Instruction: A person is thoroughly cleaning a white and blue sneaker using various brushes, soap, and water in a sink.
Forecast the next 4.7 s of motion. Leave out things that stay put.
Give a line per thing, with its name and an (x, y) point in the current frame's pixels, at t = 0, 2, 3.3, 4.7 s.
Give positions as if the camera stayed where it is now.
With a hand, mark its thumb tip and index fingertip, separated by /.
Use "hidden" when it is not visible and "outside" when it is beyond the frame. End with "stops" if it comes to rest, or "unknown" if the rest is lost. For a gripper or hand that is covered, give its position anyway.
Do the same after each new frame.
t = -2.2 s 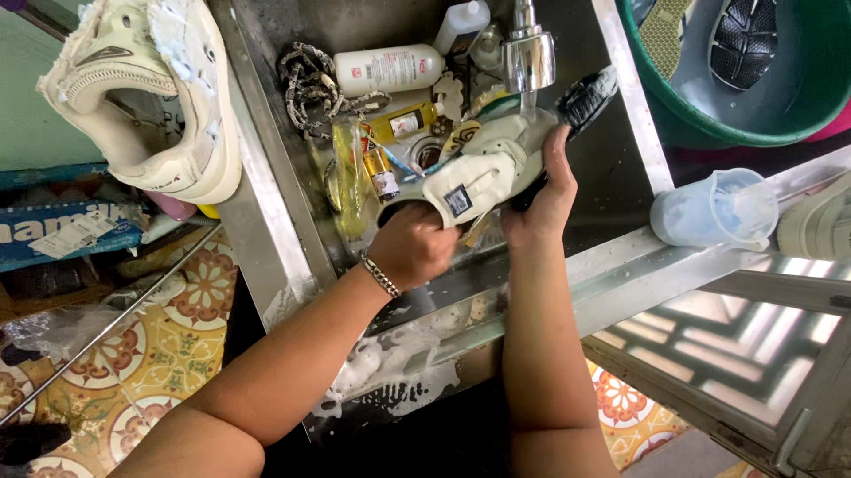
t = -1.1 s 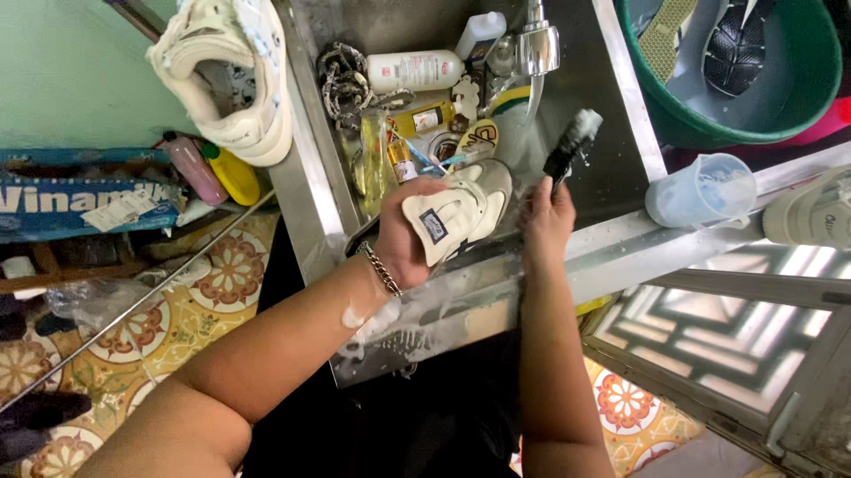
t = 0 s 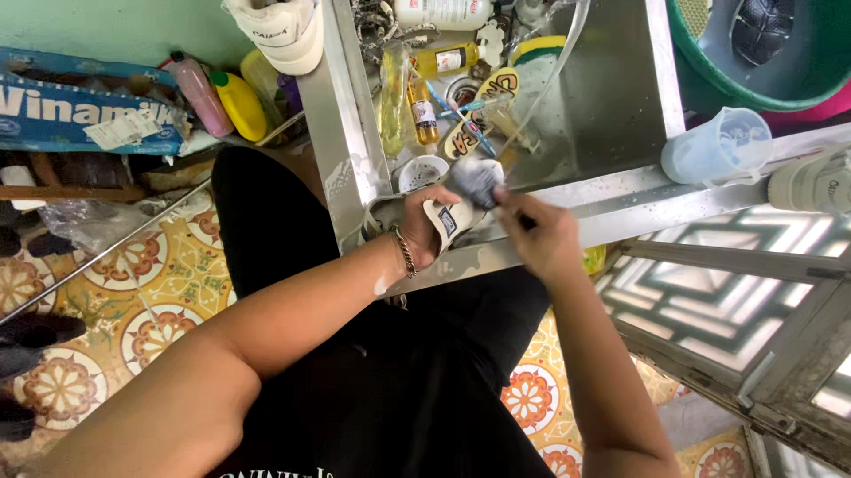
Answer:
white sneaker with dark blue stripes: (441, 212) (441, 227) (441, 233) (453, 214)
black scrub brush: (484, 190) (481, 208) (477, 196) (586, 178)
left hand: (453, 206)/(449, 204) (458, 229)/(483, 251) (458, 239)/(491, 273) (494, 254)/(484, 244)
right hand: (508, 206)/(508, 195) (511, 216)/(514, 209) (506, 210)/(507, 206) (575, 209)/(584, 203)

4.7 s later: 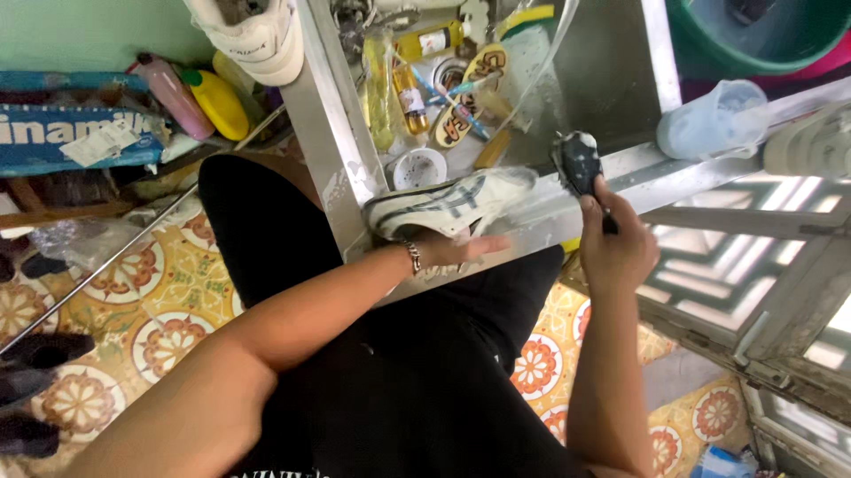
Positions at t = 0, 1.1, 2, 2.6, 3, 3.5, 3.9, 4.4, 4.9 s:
white sneaker with dark blue stripes: (449, 204) (511, 124) (551, 65) (566, 50) (573, 18) (557, 15) (552, 59) (517, 116) (519, 125)
black scrub brush: (582, 170) (519, 201) (559, 102) (591, 59) (605, 47) (602, 29) (585, 46) (556, 82) (561, 77)
left hand: (493, 243)/(482, 230) (514, 191)/(502, 178) (570, 86)/(546, 81) (578, 82)/(554, 47) (577, 44)/(563, 18) (553, 8)/(556, 9) (567, 86)/(558, 71) (518, 65)/outside (516, 43)/(519, 46)
right hand: (572, 202)/(581, 195) (542, 145)/(510, 145) (567, 74)/(557, 79) (576, 55)/(550, 67) (579, 35)/(553, 47) (577, 27)/(550, 40) (576, 70)/(545, 69) (552, 106)/(533, 98) (511, 142)/(499, 142)

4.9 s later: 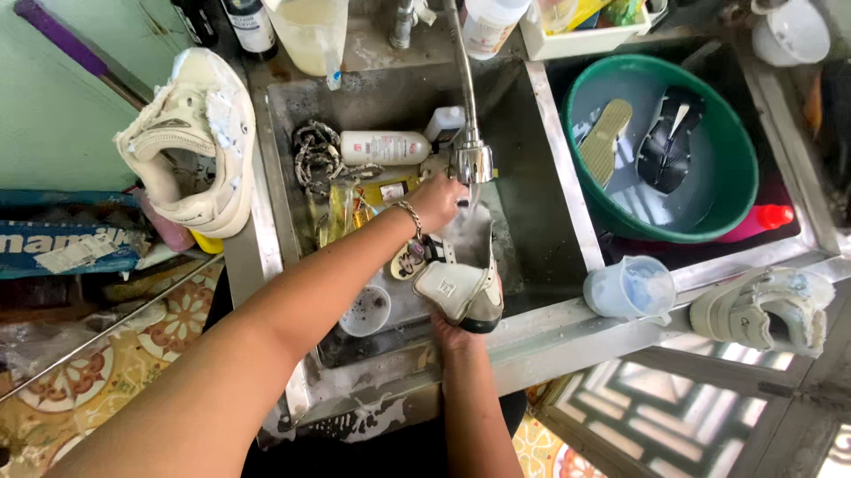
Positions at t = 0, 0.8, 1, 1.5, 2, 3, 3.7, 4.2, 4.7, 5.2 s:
white sneaker with dark blue stripes: (465, 268) (455, 246) (454, 248) (467, 246) (440, 248) (410, 301) (347, 422) (334, 420) (347, 405) (345, 409)
black scrub brush: (486, 241) (496, 232) (489, 229) (498, 225) (483, 226) hidden (485, 305) (331, 422) (335, 417) (360, 410)
left hand: (456, 203)/(461, 205) (425, 205)/(434, 194) (432, 137)/(438, 131) (409, 71)/(420, 34) (371, 245)/(390, 218) (313, 389)/(270, 285) (318, 449)/(306, 399) (305, 454)/(307, 389) (315, 433)/(311, 386) (315, 422)/(315, 382)
right hand: (460, 281)/(451, 278) (454, 247)/(463, 248) (480, 247)/(456, 238) (491, 255)/(470, 252) (455, 249)/(462, 248) (448, 305)/(410, 312) (490, 337)/(489, 335) (371, 443)/(360, 424) (363, 441)/(356, 443) (388, 425)/(379, 423)

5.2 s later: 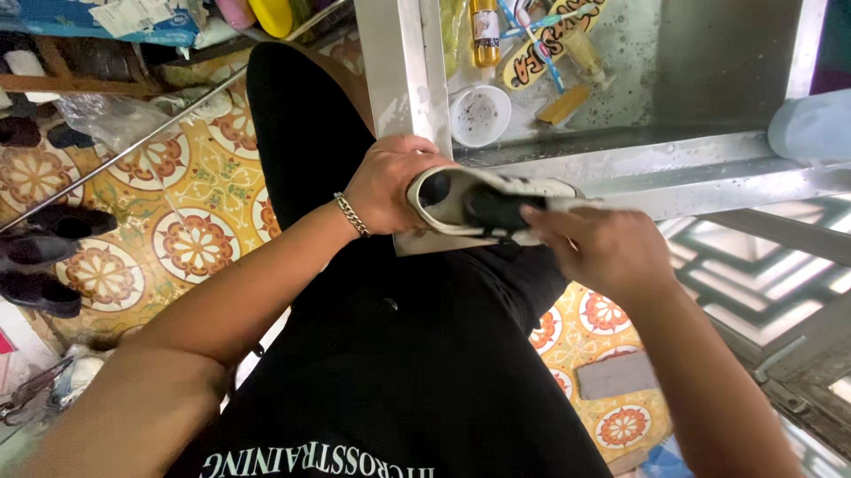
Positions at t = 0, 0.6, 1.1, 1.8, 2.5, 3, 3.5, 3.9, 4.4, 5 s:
black scrub brush: (503, 208) (457, 207) (500, 220) (472, 216) (465, 211) (506, 221) (462, 202) (459, 205) (462, 213) (529, 218)
left hand: (452, 213)/(458, 171) (441, 203)/(448, 170) (446, 208)/(453, 173) (445, 209)/(461, 168) (447, 217)/(458, 176) (441, 213)/(459, 172) (440, 221)/(459, 171) (443, 217)/(459, 174) (441, 215)/(460, 173) (433, 223)/(461, 152)
right hand: (535, 227)/(524, 224) (498, 226)/(483, 226) (525, 241)/(510, 239) (512, 236)/(487, 232) (515, 238)/(494, 230) (540, 246)/(519, 238) (511, 230)/(488, 221) (502, 232)/(486, 225) (506, 239)/(493, 235) (560, 245)/(557, 236)

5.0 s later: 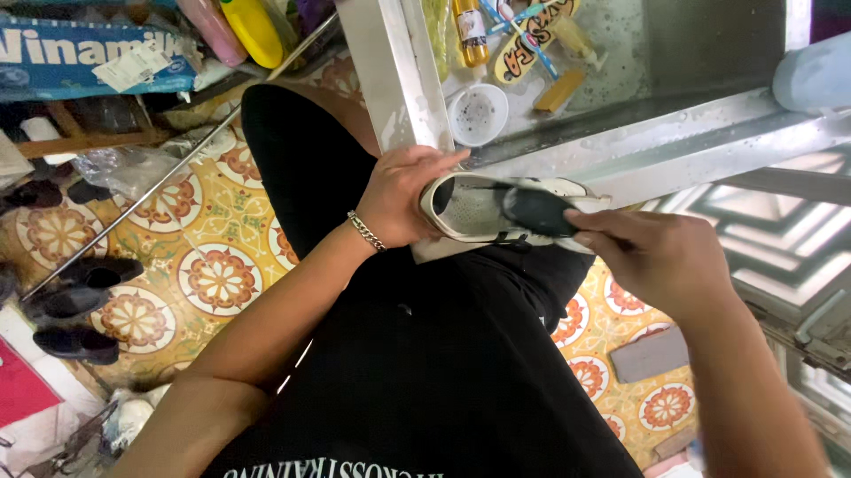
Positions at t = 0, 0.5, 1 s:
white sneaker with dark blue stripes: (500, 210) (517, 210) (518, 209)
black scrub brush: (543, 212) (656, 201) (676, 205)
left hand: (448, 230)/(466, 157) (484, 253)/(466, 210) (481, 250)/(479, 219)
right hand: (578, 235)/(573, 227) (611, 217)/(622, 224) (593, 217)/(620, 216)

